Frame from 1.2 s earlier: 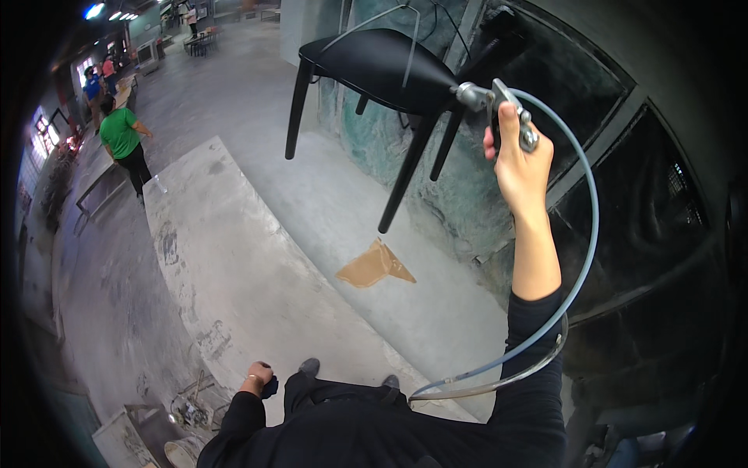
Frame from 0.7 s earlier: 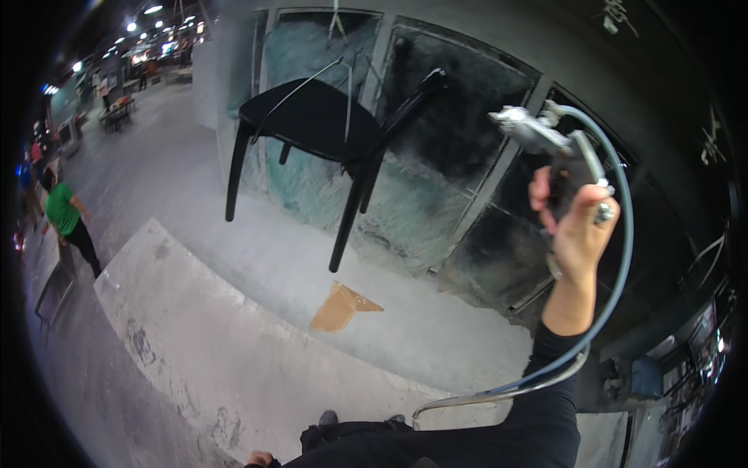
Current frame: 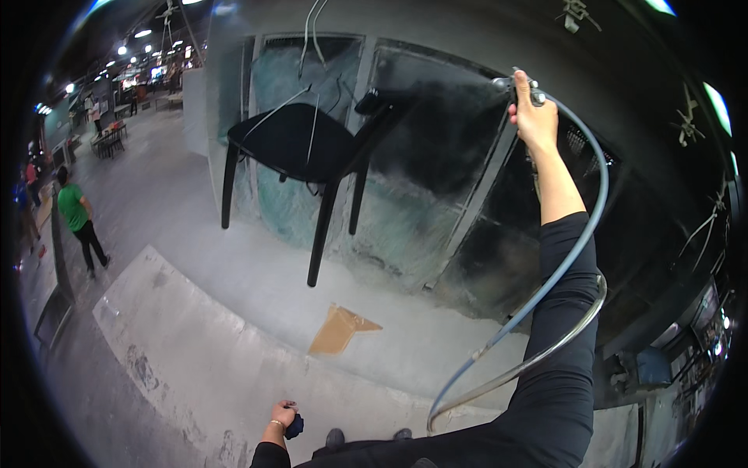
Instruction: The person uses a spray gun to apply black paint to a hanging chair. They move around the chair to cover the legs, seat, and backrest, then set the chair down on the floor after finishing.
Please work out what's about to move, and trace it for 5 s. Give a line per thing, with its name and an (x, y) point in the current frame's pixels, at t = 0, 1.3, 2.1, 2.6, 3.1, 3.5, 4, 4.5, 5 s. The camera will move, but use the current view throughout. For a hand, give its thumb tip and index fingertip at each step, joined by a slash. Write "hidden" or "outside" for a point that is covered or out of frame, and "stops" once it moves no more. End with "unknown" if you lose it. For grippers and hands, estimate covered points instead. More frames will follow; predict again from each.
metal spray gun with hoses: (520, 94) (558, 434) (608, 419) (609, 408) (603, 400) (607, 398) (611, 387) (610, 383) (601, 385)
dark blue cloth: (294, 425) hidden (605, 407) (594, 404) (588, 415) (602, 409) (606, 401) (605, 398) (596, 401)
left hand: (295, 412)/(295, 408) (564, 453)/(575, 448) (613, 428)/(618, 428) (599, 401)/(598, 399) (588, 409)/(584, 409) (574, 409)/(569, 413) outside outside outside
right hand: (513, 74)/(512, 103) (554, 440)/(559, 432) (605, 422)/(603, 423) (607, 409)/(608, 408) (603, 401)/(599, 405) (606, 403)/(603, 395) (608, 398)/(605, 392) (608, 391)/(605, 384) (596, 394)/(593, 387)

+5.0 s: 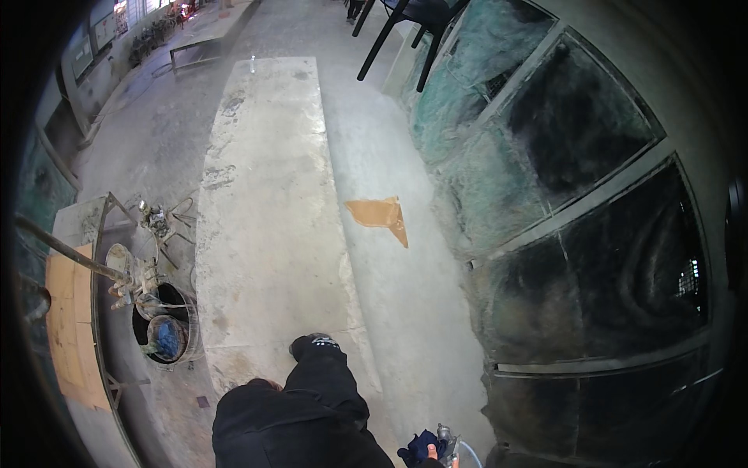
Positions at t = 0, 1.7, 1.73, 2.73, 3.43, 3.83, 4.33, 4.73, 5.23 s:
metal spray gun with hoses: (446, 445) (406, 440) (404, 440) hidden hidden hidden hidden hidden hidden
dark blue cloth: (417, 449) hidden hidden (343, 366) (328, 358) (318, 353) (305, 342) (297, 334) (295, 323)
left hand: (277, 390)/(278, 388) (284, 332)/(280, 330) (284, 330)/(279, 328) (333, 368)/(335, 361) (331, 368)/(341, 371) (325, 365)/(338, 369) (299, 335)/(294, 332) (304, 336)/(297, 329) (306, 326)/(300, 319)
right hand: (428, 440)/(440, 435) (405, 446)/(397, 445) (402, 446)/(393, 444) (399, 434)/(391, 436) (399, 435)/(391, 437) (397, 436)/(389, 438) (396, 440)/(388, 441) (345, 456)/(341, 458) (315, 455)/(314, 456)

